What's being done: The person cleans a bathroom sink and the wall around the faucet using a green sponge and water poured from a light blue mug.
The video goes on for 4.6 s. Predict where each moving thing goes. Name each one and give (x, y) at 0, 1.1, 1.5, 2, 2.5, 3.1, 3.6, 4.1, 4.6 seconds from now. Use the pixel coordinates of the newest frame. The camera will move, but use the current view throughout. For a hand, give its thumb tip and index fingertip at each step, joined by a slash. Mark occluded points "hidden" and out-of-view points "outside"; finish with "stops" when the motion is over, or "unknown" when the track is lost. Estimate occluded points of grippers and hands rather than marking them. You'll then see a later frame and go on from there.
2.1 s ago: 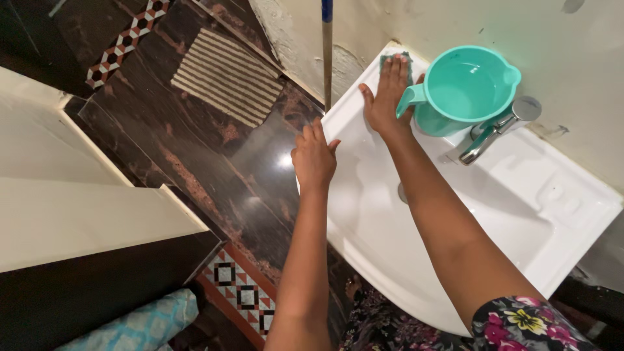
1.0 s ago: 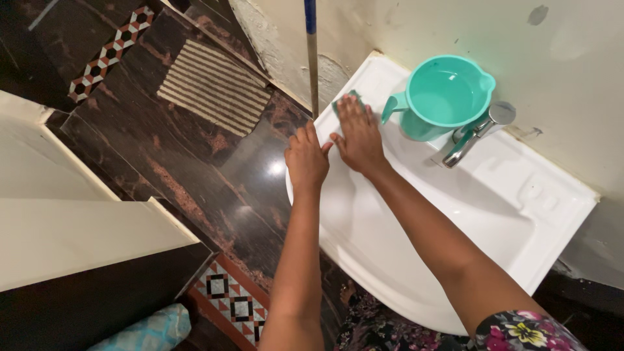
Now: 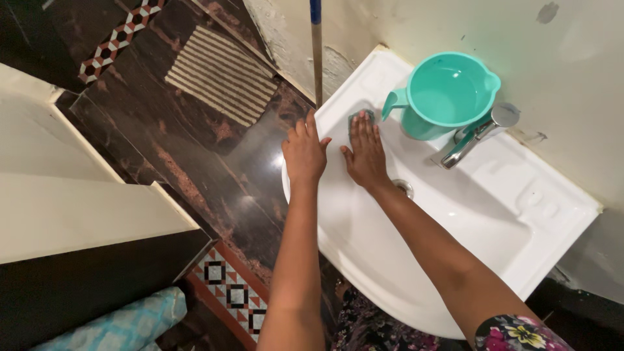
green sponge: (362, 124) (344, 134) (344, 148) (390, 146) (440, 165) (435, 225) (446, 222) (482, 236) (481, 255)
left hand: (329, 141)/(308, 111) (326, 148)/(329, 113) (324, 164)/(332, 131) (329, 169)/(330, 139) (335, 181)/(330, 152) (369, 230)/(368, 206) (391, 249)/(385, 222) (444, 265)/(444, 232) (436, 273)/(440, 246)
right hand: (342, 146)/(356, 118) (327, 163)/(339, 131) (331, 174)/(339, 143) (383, 178)/(388, 140) (430, 198)/(437, 163) (420, 247)/(434, 221) (419, 244)/(443, 216) (467, 251)/(481, 226) (460, 269)/(488, 254)

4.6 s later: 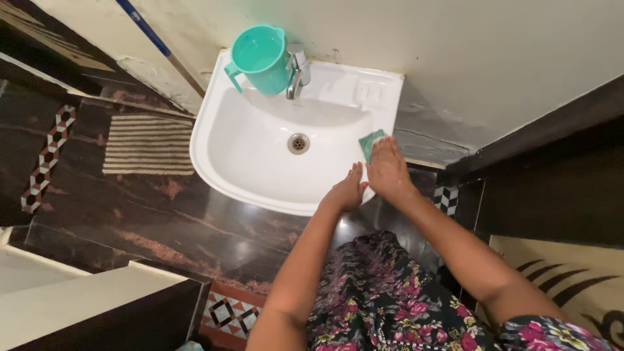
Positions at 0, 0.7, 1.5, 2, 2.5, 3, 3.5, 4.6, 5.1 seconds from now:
green sponge: (373, 145) (362, 186) (342, 199) (318, 199) (296, 196) (339, 187) (311, 192) (306, 192) (329, 185)
left hand: (365, 183)/(359, 163) (336, 193)/(336, 191) (313, 190)/(310, 192) (301, 191)/(305, 188) (288, 189)/(290, 190) (275, 185)/(277, 185) (276, 183)/(280, 182) (296, 191)/(295, 193) (276, 180)/(274, 184)
right hand: (367, 164)/(377, 142) (353, 197)/(365, 191) (340, 210)/(345, 201) (318, 196)/(317, 192) (293, 191)/(297, 192) (337, 182)/(347, 183) (310, 191)/(311, 187) (303, 189)/(314, 196) (321, 183)/(332, 184)

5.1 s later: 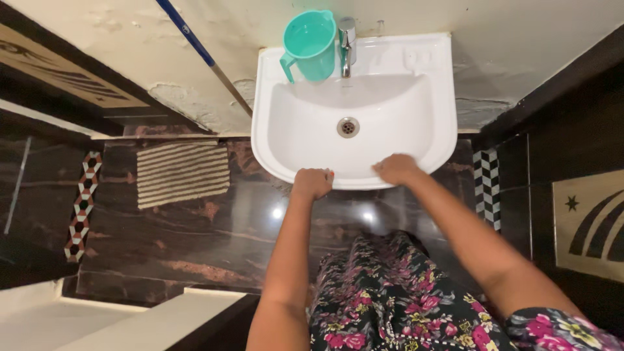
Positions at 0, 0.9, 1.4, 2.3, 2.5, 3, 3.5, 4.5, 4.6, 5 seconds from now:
green sponge: (381, 169) (338, 170) (379, 163) (383, 148) (355, 159) (364, 154) (337, 151) (328, 146) (327, 152) (323, 144)
left hand: (332, 172)/(327, 179) (320, 170)/(313, 181) (314, 168)/(309, 176) (324, 174)/(315, 156) (338, 179)/(334, 160) (347, 176)/(337, 152) (336, 168)/(334, 147) (329, 165)/(327, 148) (328, 170)/(326, 153) (322, 163)/(322, 146)
right hand: (374, 168)/(382, 169) (344, 175)/(343, 166) (369, 171)/(377, 159) (372, 162)/(383, 143) (354, 169)/(356, 156) (364, 169)/(369, 152) (337, 166)/(336, 150) (342, 163)/(330, 146) (342, 168)/(330, 153) (338, 162)/(324, 150)

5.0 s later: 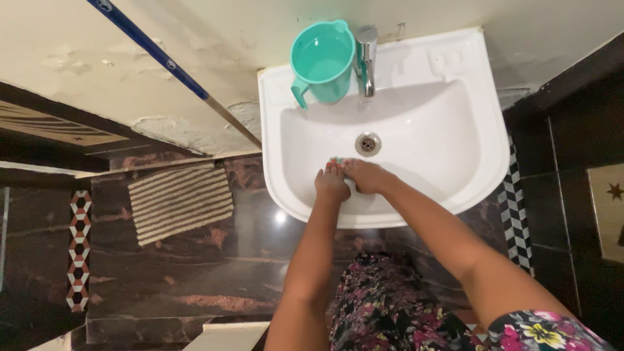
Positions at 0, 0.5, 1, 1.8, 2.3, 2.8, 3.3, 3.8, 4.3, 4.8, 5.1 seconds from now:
green sponge: (339, 163) (339, 138) (356, 167) (382, 130) (397, 143) (400, 132) (404, 137) (408, 132) (414, 121) (417, 137) (422, 126)
left hand: (341, 184)/(338, 163) (335, 163)/(336, 139) (362, 184)/(356, 166) (386, 160)/(381, 134) (393, 172)/(396, 147) (399, 165)/(397, 137) (398, 165)/(401, 140) (403, 161)/(406, 137) (406, 153)/(410, 128) (409, 172)/(413, 145) (407, 159)/(420, 133)
right hand: (359, 182)/(342, 170) (352, 163)/(341, 140) (368, 192)/(358, 169) (383, 158)/(385, 132) (400, 163)/(399, 145) (399, 164)/(403, 134) (406, 159)/(404, 137) (410, 156)/(409, 135) (416, 149)/(417, 120) (416, 150)/(423, 132) (428, 152)/(426, 127)

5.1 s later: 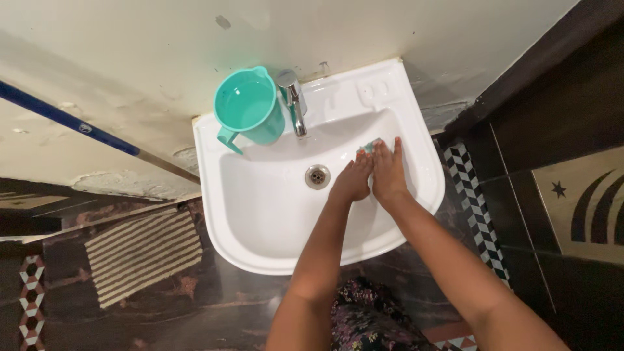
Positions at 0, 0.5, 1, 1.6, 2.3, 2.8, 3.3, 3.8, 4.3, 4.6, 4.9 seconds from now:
green sponge: (371, 149) (372, 135) (379, 149) (380, 129) (383, 151) (377, 188) (366, 214) (356, 222) (333, 200) (330, 198) (330, 192)
left hand: (363, 183)/(371, 155) (370, 174)/(369, 141) (377, 182)/(378, 153) (370, 172)/(377, 136) (378, 184)/(382, 154) (372, 206)/(370, 197) (354, 215)/(356, 213) (338, 208)/(340, 209) (320, 201)/(319, 187) (294, 176)/(277, 159) (257, 145)/(231, 132)
right hand: (379, 176)/(373, 151) (382, 165)/(374, 138) (380, 178)/(378, 149) (394, 160)/(381, 130) (383, 178)/(376, 151) (371, 198)/(380, 193) (367, 216)/(371, 213) (364, 213)/(365, 203) (343, 208)/(336, 174) (334, 194)/(328, 173) (321, 173)/(316, 161)

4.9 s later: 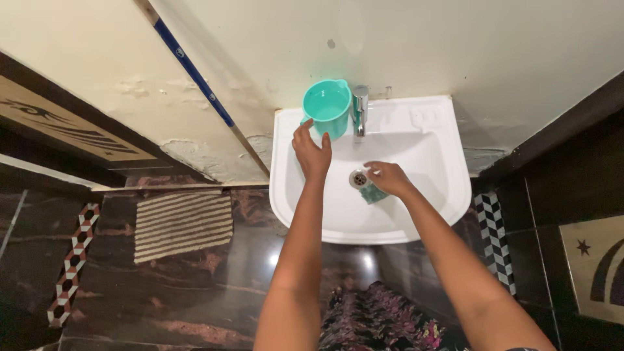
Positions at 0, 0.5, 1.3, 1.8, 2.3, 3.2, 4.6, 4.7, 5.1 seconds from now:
light blue plastic mug: (328, 108) (332, 104) (353, 146) (342, 113) (322, 120) (299, 141) (267, 161) (264, 163) (263, 177)
left hand: (326, 136)/(310, 120) (322, 117)/(313, 125) (348, 141)/(337, 147) (332, 111)/(325, 121) (319, 113)/(308, 124) (294, 138)/(286, 147) (258, 163)/(249, 169) (257, 165)/(249, 169) (254, 177)/(246, 181)
right hand: (367, 175)/(364, 165) (368, 186)/(369, 183) (387, 139)/(377, 142) (386, 85)/(377, 81) (356, 124)/(346, 130) (320, 144)/(324, 116) (278, 169)/(279, 141) (276, 174)/(277, 144) (275, 193)/(273, 164)

